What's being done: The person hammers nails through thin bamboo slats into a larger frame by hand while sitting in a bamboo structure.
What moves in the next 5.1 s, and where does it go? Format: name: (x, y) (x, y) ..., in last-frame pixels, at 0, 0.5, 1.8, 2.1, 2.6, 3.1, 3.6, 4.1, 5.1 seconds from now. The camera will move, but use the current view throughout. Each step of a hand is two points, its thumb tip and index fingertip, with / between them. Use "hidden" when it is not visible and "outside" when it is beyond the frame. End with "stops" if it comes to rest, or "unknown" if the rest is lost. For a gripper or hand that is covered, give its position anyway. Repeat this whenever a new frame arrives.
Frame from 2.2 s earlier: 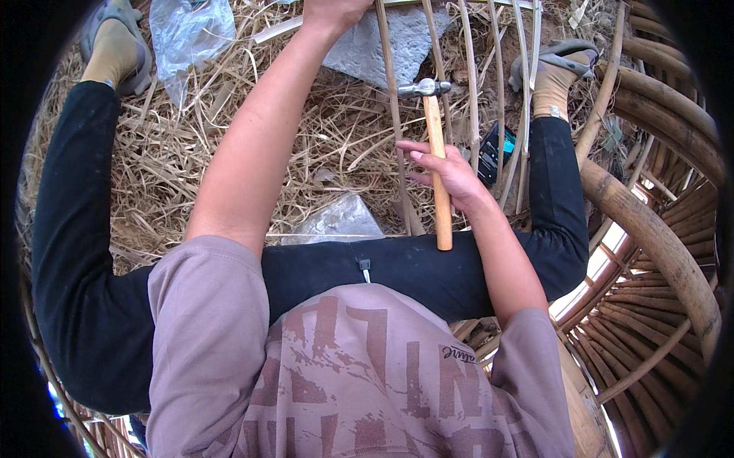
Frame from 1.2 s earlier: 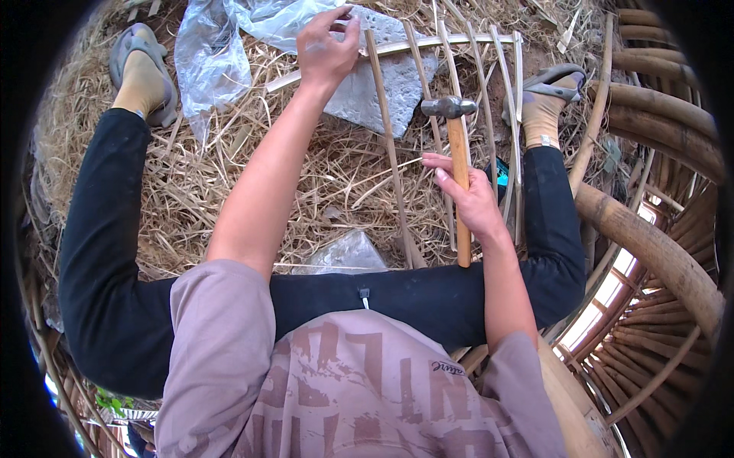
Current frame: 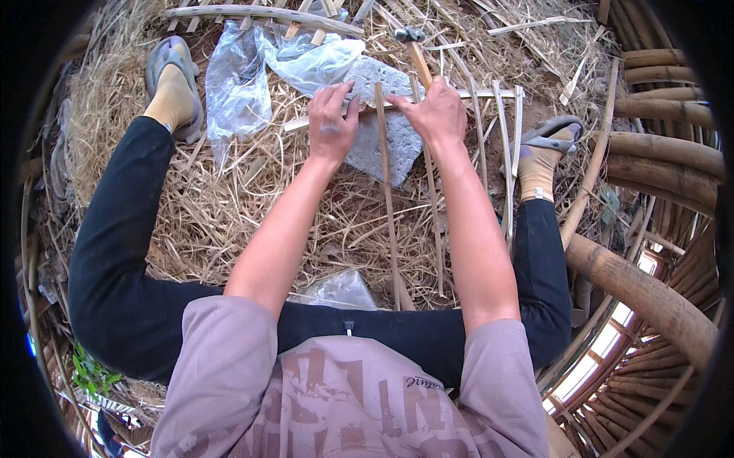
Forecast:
ball-peen hammer with wooden handle: (427, 78) (422, 78) (415, 84) (415, 85) (415, 86) (417, 87) (417, 87) (453, 116) (449, 162)
left hand: (356, 99)/(350, 83) (349, 91)/(341, 81) (372, 98)/(370, 87) (376, 97)/(374, 87) (377, 98)/(380, 89) (377, 102)/(377, 93) (380, 104)/(378, 101) (381, 105)/(379, 102) (388, 101)/(382, 98)
right hand: (389, 101)/(428, 97) (390, 100)/(431, 93) (387, 98)/(426, 88) (387, 96)/(426, 86) (388, 97)/(426, 86) (390, 97)/(426, 87) (391, 95)/(425, 87) (441, 115)/(451, 127) (438, 167)/(445, 176)

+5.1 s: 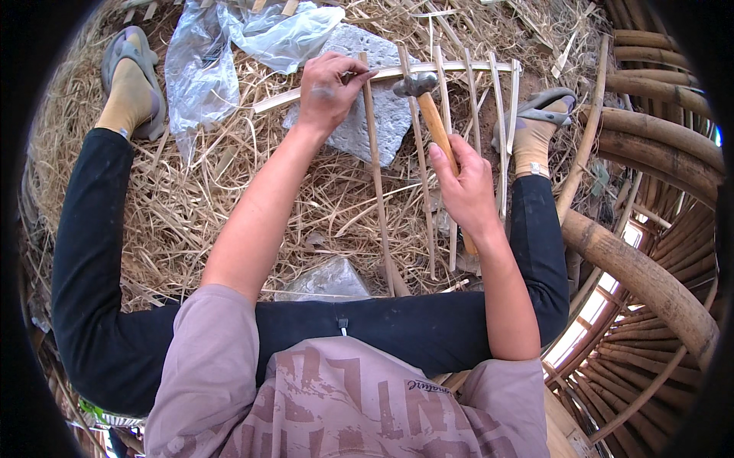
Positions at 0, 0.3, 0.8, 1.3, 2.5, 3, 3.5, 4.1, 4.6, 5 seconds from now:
ball-peen hammer with wooden handle: (440, 140) (426, 123) (416, 116) (410, 112) (406, 118) (399, 121) (403, 122) (419, 122) (404, 120) (416, 121)
right hand: (429, 146)/(436, 155) (421, 134)/(431, 142) (408, 122)/(417, 122) (401, 123)/(410, 119) (400, 128)/(410, 129) stops

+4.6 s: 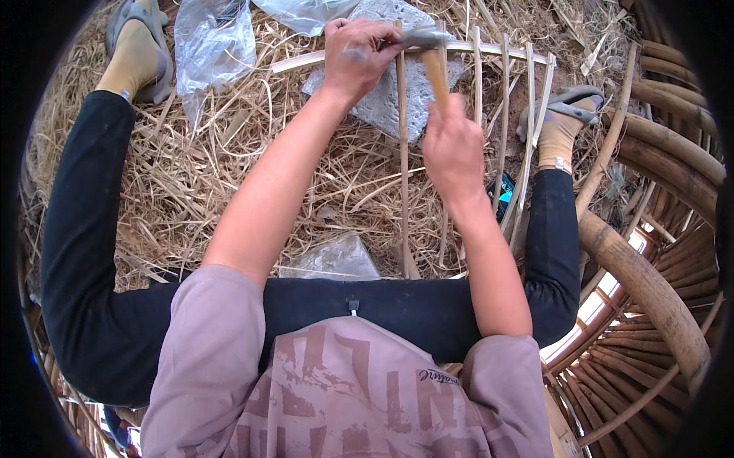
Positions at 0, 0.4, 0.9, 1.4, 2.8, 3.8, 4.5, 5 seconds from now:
ball-peen hammer with wooden handle: (442, 96) (456, 99) (448, 97) (450, 96) (446, 101) (461, 98) (462, 103) (468, 102)
left hand: (404, 44)/(397, 42) (400, 47)/(395, 41) (397, 43)/(394, 38) (399, 44)/(395, 38) (412, 72)/(405, 7) (414, 73)/(396, 4) stops
right hand: (431, 105)/(444, 109) (435, 103)/(446, 108) (432, 101)/(443, 105) (437, 101)/(447, 108) (432, 105)/(443, 107) (444, 98)/(451, 101) (439, 99)/(446, 100) (448, 96)/(454, 97)

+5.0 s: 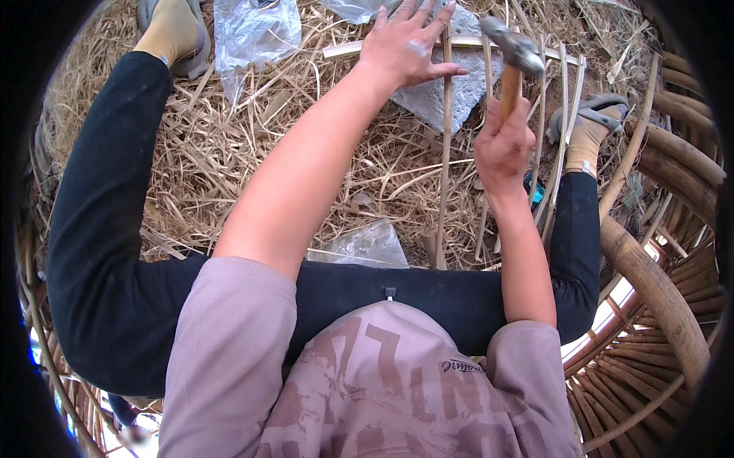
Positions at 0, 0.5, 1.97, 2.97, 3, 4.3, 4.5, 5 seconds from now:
ball-peen hammer with wooden handle: (509, 103) (499, 100) (504, 96) (479, 86) (480, 85) (495, 83) (488, 85) (481, 86)
right hand: (491, 95)/(496, 97) (479, 98)/(489, 101) (479, 99)/(490, 101) (475, 94)/(487, 95) (474, 95)/(485, 95) (483, 92)/(493, 93) (481, 94)/(492, 95) (475, 93)/(485, 96)

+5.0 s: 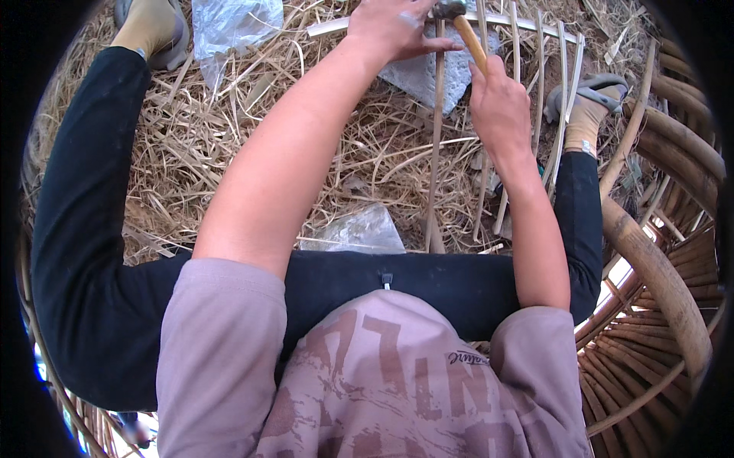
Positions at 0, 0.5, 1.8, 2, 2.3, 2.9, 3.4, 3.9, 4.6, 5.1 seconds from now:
ball-peen hammer with wooden handle: (481, 61) (484, 60) (466, 128) (450, 129) (446, 127) (456, 130) (631, 242) (623, 249) (605, 232) (610, 226)
bamboo slat frame: (512, 112) (512, 112) (512, 112) (512, 112) (512, 112) (512, 112) (512, 112) (499, 104) (519, 107) (541, 111)
left hand: (458, 45)/outside (458, 47)/outside (445, 42)/outside (441, 40)/outside (442, 39)/outside (454, 36)/outside (425, 1)/outside outside/(336, 3) outside outside
right hand: (475, 68)/(485, 70) (482, 66)/(490, 69) (436, 146)/(467, 138) (417, 149)/(449, 137) (427, 152)/(446, 140) (441, 145)/(460, 141) (627, 231)/(608, 220) (619, 244)/(602, 235) (602, 228)/(582, 220) (609, 222)/(591, 213)

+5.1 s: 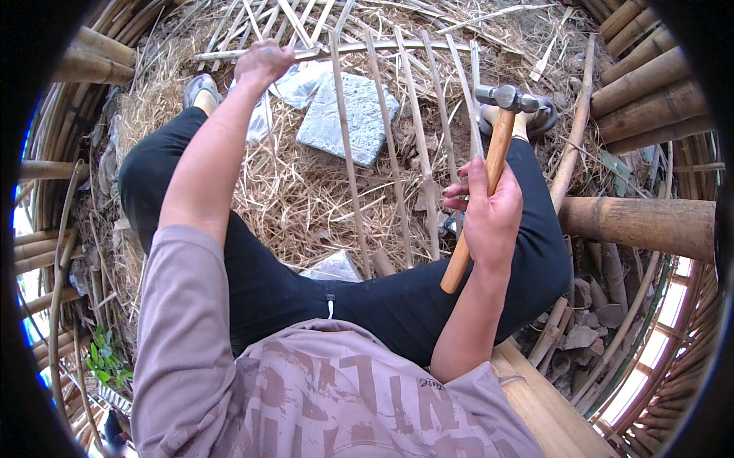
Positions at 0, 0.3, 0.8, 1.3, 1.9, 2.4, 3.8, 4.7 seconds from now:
ball-peen hammer with wooden handle: (494, 166) (499, 167) (495, 167) (489, 164) (490, 163) (602, 137) (593, 61) (561, 68)
bamboo slat frame: (419, 128) (392, 108) (365, 53) (276, 81) (184, 77) (273, 36) outside outside
left hand: (285, 48)/(276, 59) (242, 12)/(230, 21) outside outside/(160, 25) outside/(159, 27) (239, 9)/(193, 25) (136, 11)/(115, 17) (143, 12)/(122, 14)
right hand: (478, 157)/(467, 166) (484, 156)/(472, 165) (480, 156)/(467, 166) (472, 157)/(461, 168) (477, 151)/(464, 164) (570, 122)/(525, 132) (604, 11)/(583, 20) (528, 33)/(534, 39)

